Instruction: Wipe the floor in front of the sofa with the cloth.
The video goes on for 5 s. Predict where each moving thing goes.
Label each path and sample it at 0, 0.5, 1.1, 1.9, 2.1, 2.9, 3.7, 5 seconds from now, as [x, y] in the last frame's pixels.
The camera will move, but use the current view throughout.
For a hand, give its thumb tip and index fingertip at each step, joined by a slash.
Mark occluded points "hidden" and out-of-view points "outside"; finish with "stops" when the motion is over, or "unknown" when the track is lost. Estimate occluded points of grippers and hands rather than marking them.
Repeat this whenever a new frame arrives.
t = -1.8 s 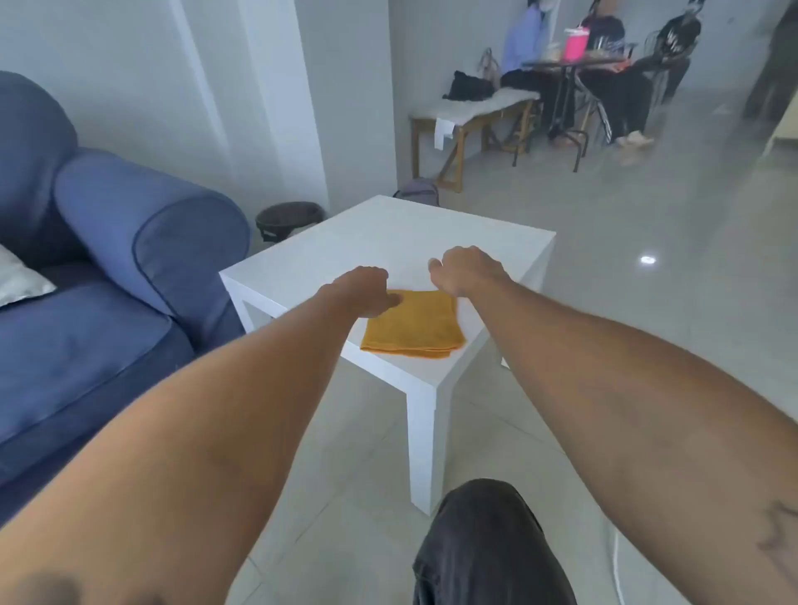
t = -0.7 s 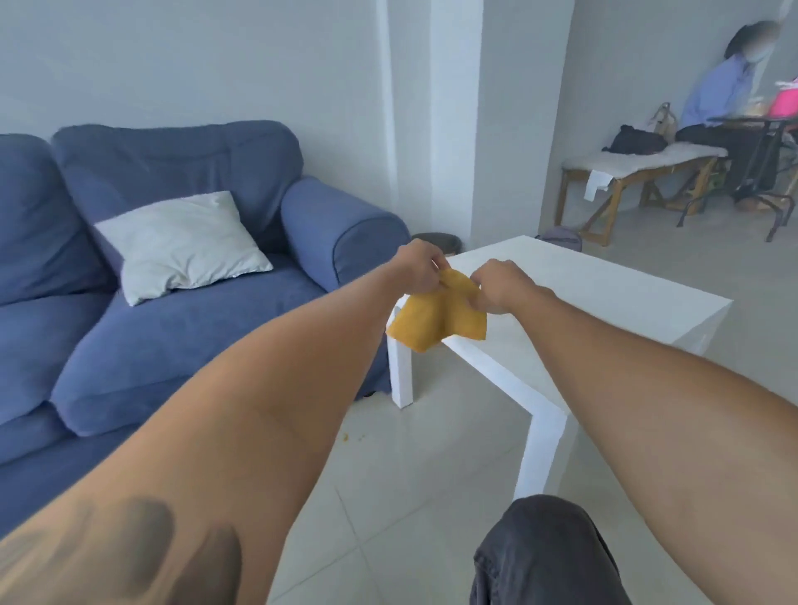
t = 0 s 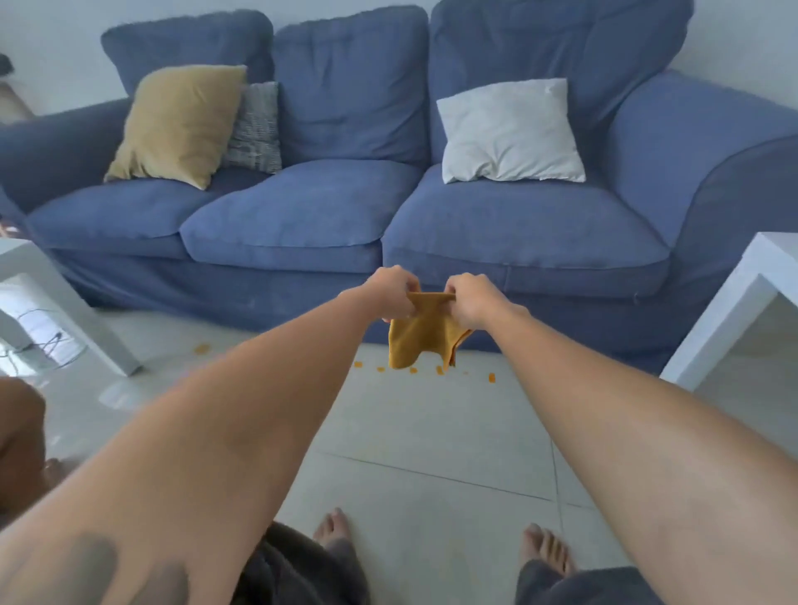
folded yellow cloth: [425, 327] [370, 363] [367, 370] [354, 404] [344, 431] [395, 403] [413, 369] [456, 434]
left hand: [408, 308]/[416, 308] [346, 348]/[356, 350] [339, 371]/[343, 359] [373, 402]/[373, 383] [364, 430]/[364, 408] [415, 405]/[415, 386] [433, 366]/[430, 351] [482, 439]/[478, 415]
right hand: [447, 307]/[444, 308] [396, 352]/[388, 352] [384, 386]/[392, 382] [403, 401]/[408, 393] [416, 413]/[424, 400] [442, 412]/[449, 399] [460, 428]/[471, 411] [506, 436]/[519, 422]

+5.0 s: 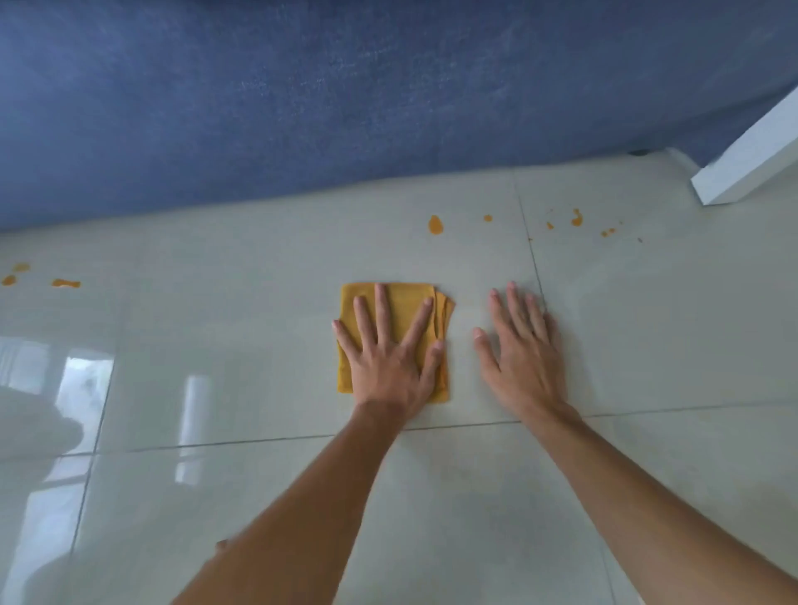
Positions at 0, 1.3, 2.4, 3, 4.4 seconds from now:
folded yellow cloth: [393, 341] [446, 337] [469, 284] [555, 326] [451, 345]
left hand: [439, 344]/[426, 301] [489, 343]/[479, 298] [510, 292]/[503, 250] [601, 350]/[607, 306] [495, 358]/[493, 310]
right hand: [482, 332]/[497, 294] [556, 336]/[579, 303] [633, 338]/[655, 309] [680, 322]/[695, 297] [499, 342]/[521, 311]

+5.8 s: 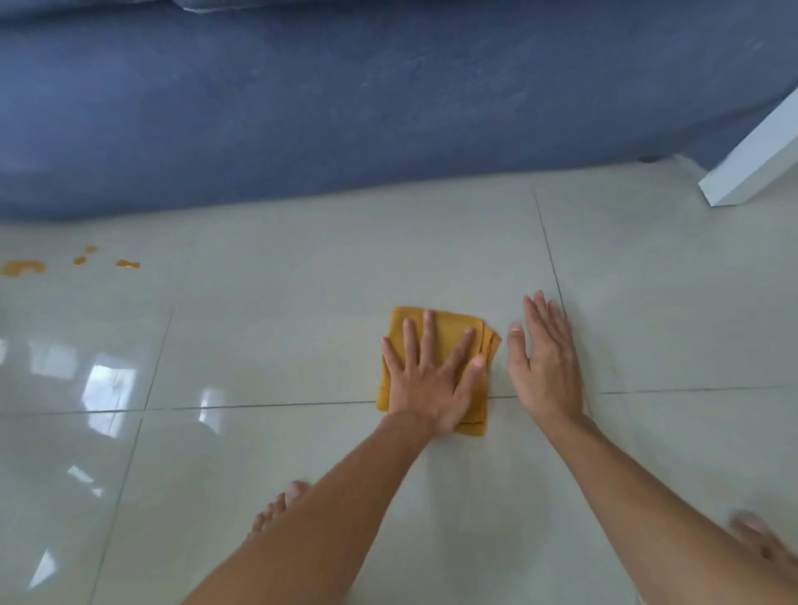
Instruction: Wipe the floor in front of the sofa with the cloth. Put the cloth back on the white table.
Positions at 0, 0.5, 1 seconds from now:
folded yellow cloth: [436, 369] [435, 371] [483, 315]
left hand: [478, 363]/[468, 325] [397, 321]/[406, 312] [449, 289]/[458, 279]
right hand: [517, 326]/[529, 302] [453, 336]/[463, 282] [525, 323]/[536, 314]

